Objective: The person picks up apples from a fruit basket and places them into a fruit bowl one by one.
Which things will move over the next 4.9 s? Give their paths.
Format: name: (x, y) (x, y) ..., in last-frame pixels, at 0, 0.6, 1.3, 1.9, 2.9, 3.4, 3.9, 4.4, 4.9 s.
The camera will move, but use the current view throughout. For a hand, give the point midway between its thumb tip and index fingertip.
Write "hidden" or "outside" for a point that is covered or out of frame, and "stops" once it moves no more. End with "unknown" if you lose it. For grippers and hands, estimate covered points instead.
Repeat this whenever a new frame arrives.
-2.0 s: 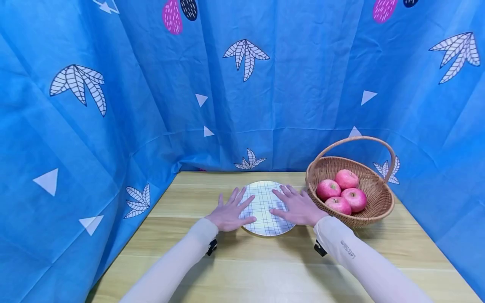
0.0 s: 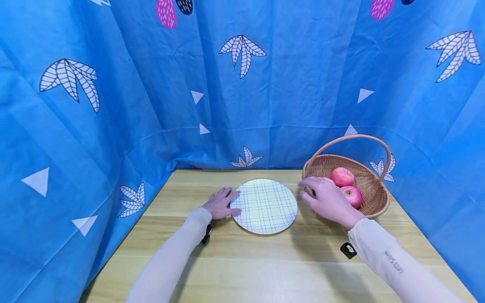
right hand: (297, 189) (307, 185) (327, 175) (334, 164) (342, 164) (344, 168) unknown

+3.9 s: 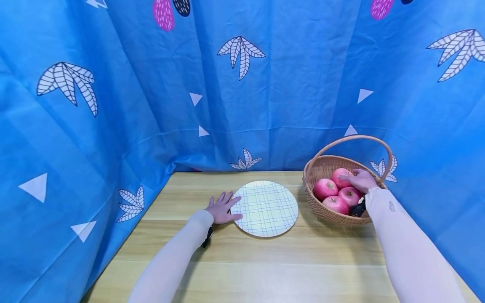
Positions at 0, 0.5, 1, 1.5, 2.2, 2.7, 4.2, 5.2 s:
pale red apple: (343, 178) (342, 178) (343, 178) (344, 179) (344, 178) (347, 178) (353, 176) (358, 178)

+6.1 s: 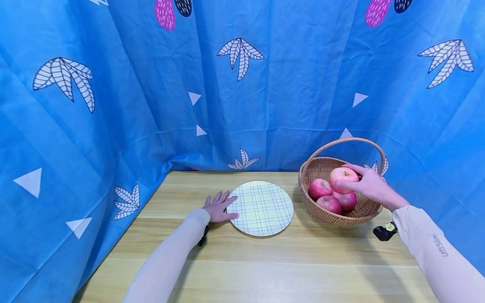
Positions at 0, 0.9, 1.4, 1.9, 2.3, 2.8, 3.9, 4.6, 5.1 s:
pale red apple: (344, 180) (323, 186) (301, 187) (280, 184) (265, 187) (260, 186) (252, 191) stops
right hand: (338, 173) (315, 182) (294, 184) (272, 182) (257, 184) (253, 182) (246, 186) stops

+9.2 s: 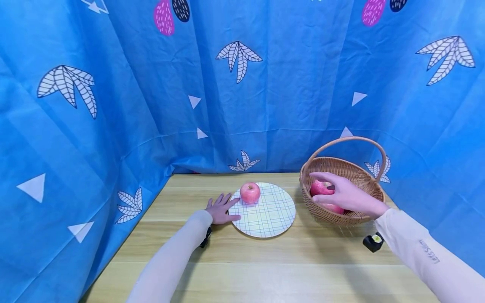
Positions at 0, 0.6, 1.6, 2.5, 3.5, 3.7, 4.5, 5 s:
right hand: (309, 187) (322, 179) (342, 169) (344, 174) (344, 188) (345, 191) stops

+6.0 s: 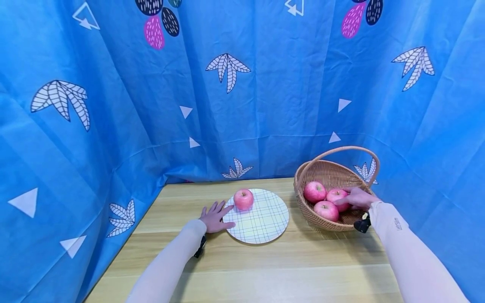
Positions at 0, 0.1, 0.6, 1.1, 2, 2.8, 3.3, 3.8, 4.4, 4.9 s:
deep pink apple: (337, 199) (337, 199) (338, 199) (338, 197) (337, 192) (334, 188) (336, 185) (337, 183) (338, 183) (334, 183)
right hand: (332, 199) (332, 199) (333, 198) (331, 197) (329, 190) (328, 184) (331, 182) stops

